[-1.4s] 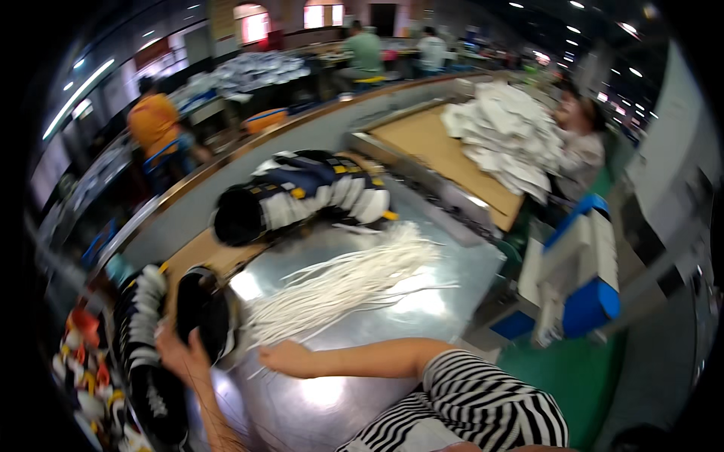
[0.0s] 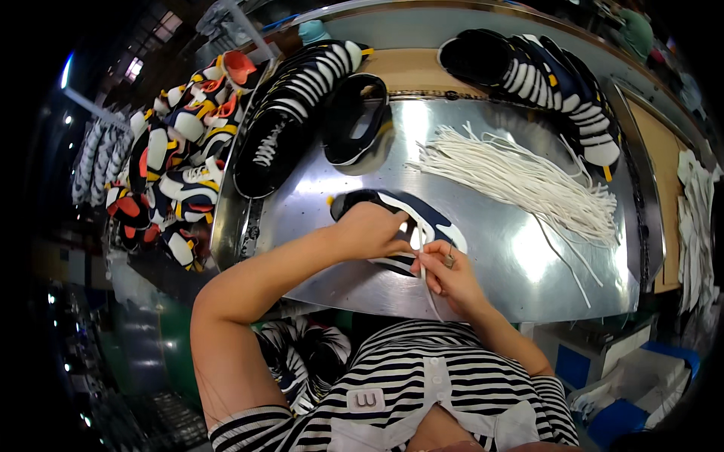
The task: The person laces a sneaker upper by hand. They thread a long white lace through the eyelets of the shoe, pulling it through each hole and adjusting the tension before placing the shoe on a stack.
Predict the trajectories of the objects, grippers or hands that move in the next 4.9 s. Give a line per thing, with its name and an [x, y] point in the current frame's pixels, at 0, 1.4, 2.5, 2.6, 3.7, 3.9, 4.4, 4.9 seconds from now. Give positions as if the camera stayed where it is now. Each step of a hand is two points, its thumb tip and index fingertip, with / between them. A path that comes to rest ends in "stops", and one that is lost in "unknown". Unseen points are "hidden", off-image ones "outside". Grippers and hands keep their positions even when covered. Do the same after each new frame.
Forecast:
navy and white sneaker upper: [402, 224] [405, 248] [408, 270] [402, 267] [408, 219] [393, 187] [408, 188] [351, 132]
white shoelace: [424, 271] [434, 280] hidden hidden [428, 271] [421, 251] [427, 239] [403, 205]
small lacing hook tool: [446, 259] [458, 264] hidden hidden [447, 262] [459, 325] [437, 271] [458, 263]
left hand: [410, 249]/[401, 222] [423, 254]/[428, 252] [440, 274]/[441, 260] [436, 273]/[438, 259] [415, 254]/[414, 236] [401, 226]/[398, 206] [419, 234]/[420, 212] [375, 184]/[370, 160]
right hand: [427, 254]/[423, 255] [447, 269]/[452, 256] [455, 259]/[454, 257] [457, 258]/[455, 258] [428, 266]/[431, 269] [439, 325]/[440, 324] [416, 277]/[414, 270] [443, 323]/[449, 321]

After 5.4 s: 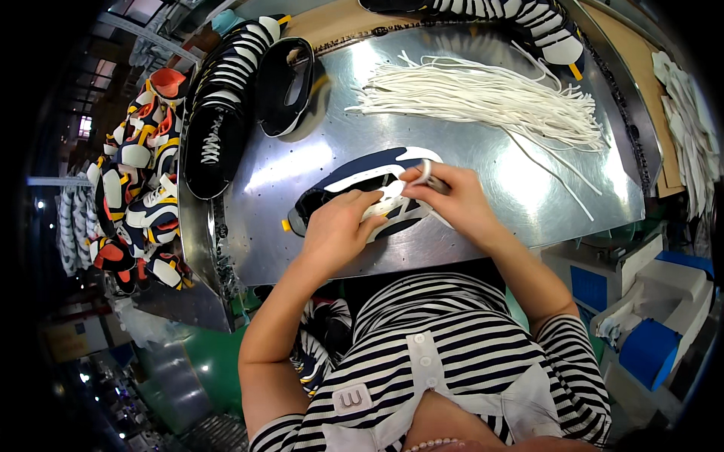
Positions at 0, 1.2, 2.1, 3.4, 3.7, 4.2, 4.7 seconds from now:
navy and white sneaker upper: [368, 190] [374, 198] [357, 201] [375, 170] [382, 166] [384, 169] [373, 184]
white shoelace: [414, 184] [403, 183] [405, 244] [399, 177] [411, 167] [414, 187] [399, 189]
small lacing hook tool: [436, 183] hidden [439, 174] [495, 161] [454, 155] [440, 157] [414, 177]
left hand: [383, 216]/[377, 198] [399, 217]/[402, 202] [382, 214]/[383, 210] [378, 184]/[376, 176] [393, 162]/[390, 157] [390, 163]/[383, 143] [383, 175]/[385, 188]
right hand: [410, 193]/[405, 179] [410, 210]/[418, 200] [409, 188]/[427, 157] [459, 156]/[461, 141] [432, 157]/[428, 149] [415, 164]/[411, 160] [399, 182]/[404, 159]

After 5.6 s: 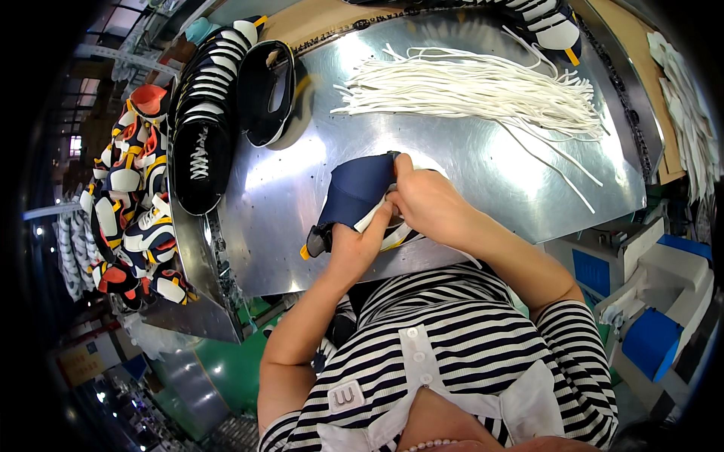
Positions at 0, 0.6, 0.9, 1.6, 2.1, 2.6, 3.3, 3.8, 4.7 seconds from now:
navy and white sneaker upper: [368, 201] [365, 202] [369, 213] [367, 192] [368, 191] [369, 192] [377, 202] [371, 217] [370, 213]
white shoelace: [396, 226] [403, 224] [325, 220] [388, 201] [390, 198] [396, 199] [405, 235] [394, 222] [392, 223]
small lacing hook tool: hidden hidden hidden [413, 227] [404, 219] [411, 218] [398, 211] [391, 189] [398, 206]
left hand: [387, 205]/[386, 195] [388, 203]/[385, 193] [227, 292]/[218, 273] [378, 217]/[365, 211] [381, 216]/[366, 213] [386, 228]/[377, 218] [388, 246]/[388, 240] [381, 221]/[352, 193] [376, 221]/[359, 206]
right hand: [395, 195]/[402, 178] [389, 172]/[389, 151] [394, 158]/[397, 137] [413, 236]/[413, 218] [409, 225]/[411, 213] [406, 220]/[411, 209] [391, 222]/[384, 210] [376, 202]/[376, 198] [397, 217]/[399, 200]

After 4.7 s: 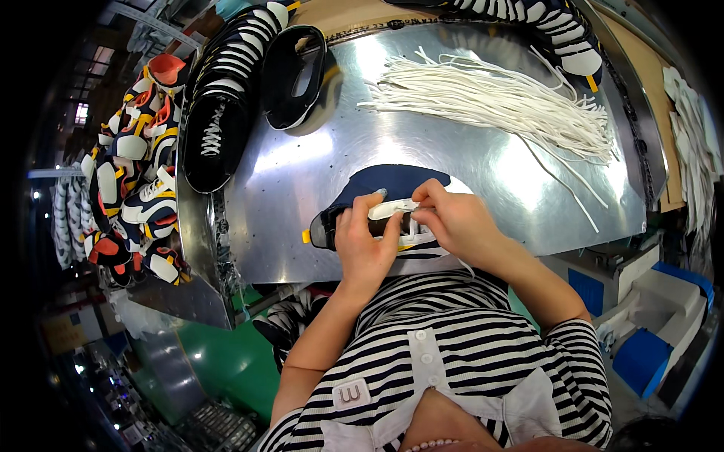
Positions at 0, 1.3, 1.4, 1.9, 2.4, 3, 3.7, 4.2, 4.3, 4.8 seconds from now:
navy and white sneaker upper: [390, 208] [400, 201] [400, 200] [407, 187] [404, 168] [407, 153] [403, 179] [406, 176] [405, 178] [409, 184]
white shoelace: [412, 220] [418, 214] [422, 208] [427, 200] [425, 173] [432, 194] [439, 179] [436, 171] [435, 172] [437, 188]
small lacing hook tool: [420, 205] [450, 186] [452, 185] [456, 210] [470, 214] [449, 267] [464, 182] [466, 180] [456, 204] [441, 209]
left hand: [395, 217]/[380, 200] [394, 212]/[382, 189] [393, 204]/[382, 185] [415, 231]/[407, 201] [416, 193]/[411, 176] [416, 203]/[413, 190] [423, 210]/[415, 190] [428, 205]/[414, 191] [428, 204]/[412, 191] [433, 215]/[422, 207]
right hand: [417, 215]/[421, 199] [437, 206]/[440, 191] [450, 199]/[454, 188] [449, 214]/[456, 204] [450, 223]/[449, 220] [433, 271]/[430, 262] [443, 183]/[442, 175] [451, 182]/[456, 171] [454, 203]/[458, 196] [439, 207]/[448, 202]

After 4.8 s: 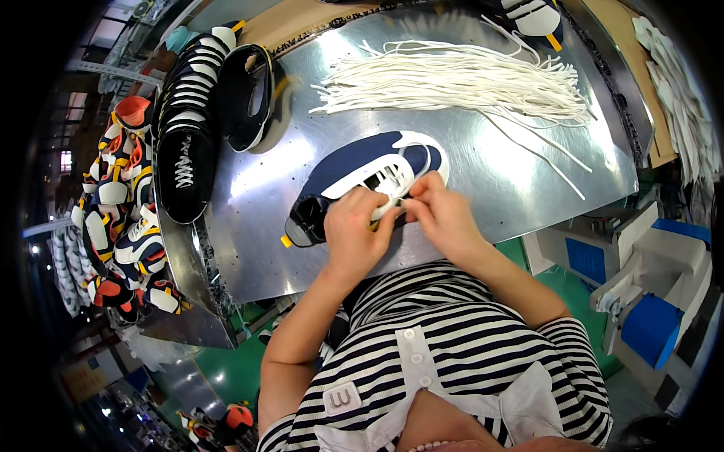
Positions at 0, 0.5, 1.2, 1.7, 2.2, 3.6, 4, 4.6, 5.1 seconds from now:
navy and white sneaker upper: [368, 183] [364, 193] [366, 203] [343, 210] [348, 208] [356, 201] [364, 190] [365, 198] [358, 194]
white shoelace: [399, 181] [392, 229] [387, 204] [375, 213] [375, 216] [367, 214] [376, 202] [383, 207] [375, 191]
small lacing hook tool: [407, 201] [403, 208] [427, 154] [394, 179] [402, 199] [373, 208] [389, 218] [411, 231] [402, 203]
left hand: [397, 210]/[385, 203] [385, 227]/[383, 224] [394, 234]/[381, 201] [376, 198]/[351, 183] [374, 210]/[357, 190] [369, 212]/[353, 181] [356, 189]/[346, 170] [360, 244]/[352, 222] [377, 224]/[362, 209]
right hand: [405, 200]/[414, 194] [414, 207]/[403, 192] [403, 158]/[396, 146] [376, 188]/[374, 178] [394, 205]/[398, 195] [385, 210]/[375, 204] [384, 244]/[374, 237] [393, 238]/[394, 229] [380, 208]/[384, 199]

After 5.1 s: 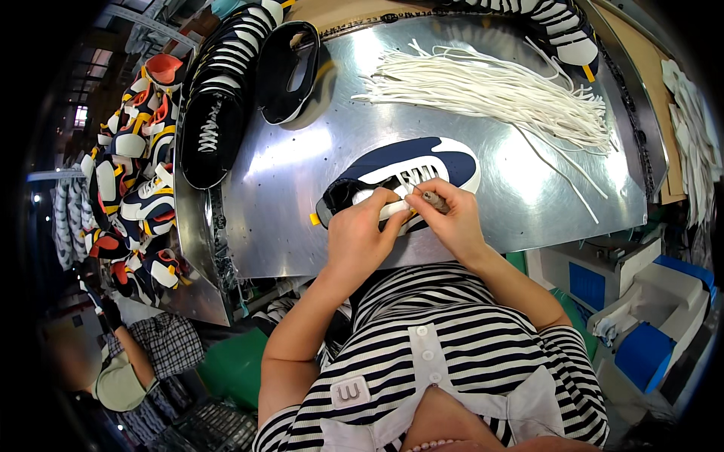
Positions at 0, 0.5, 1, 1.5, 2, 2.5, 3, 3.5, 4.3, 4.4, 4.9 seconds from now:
navy and white sneaker upper: [398, 183] [401, 181] [403, 190] [409, 200] [218, 177] [218, 153] [212, 156] stops
navy and white sneaker upper: [288, 72] [288, 72] [288, 72] [288, 72] [288, 72] [288, 72] [294, 69] [365, 177] [354, 199] [355, 200] [357, 172]
white shoelace: [415, 182] [419, 182] [429, 195] [437, 202] [292, 170] [216, 160] stops
white shoelace: hidden hidden hidden hidden hidden hidden hidden [436, 60] [403, 216] [395, 212] [404, 208]
small lacing hook tool: [432, 200] [437, 218] [464, 176] [473, 166] [427, 156] [460, 88] [448, 31] [437, 72] [411, 163] [404, 168] [419, 185]
left hand: [405, 217]/[393, 200] [405, 217]/[397, 200] [415, 230]/[411, 214] [358, 259]/[341, 243] [233, 183]/[226, 170] [253, 119]/[229, 114] [312, 65]/[308, 64] [368, 221]/[383, 228] [364, 193]/[357, 189] [365, 171]/[377, 192] [364, 167]/[395, 173]
right hand: [411, 201]/[415, 194] [429, 218]/[435, 215] [451, 184]/[452, 173] [458, 166]/[461, 156] [414, 168]/[414, 164] [448, 88]/[447, 81] [435, 36]/[442, 35] [426, 41]/[432, 37] [393, 167]/[393, 169] [386, 171]/[386, 174] [398, 188]/[398, 191]

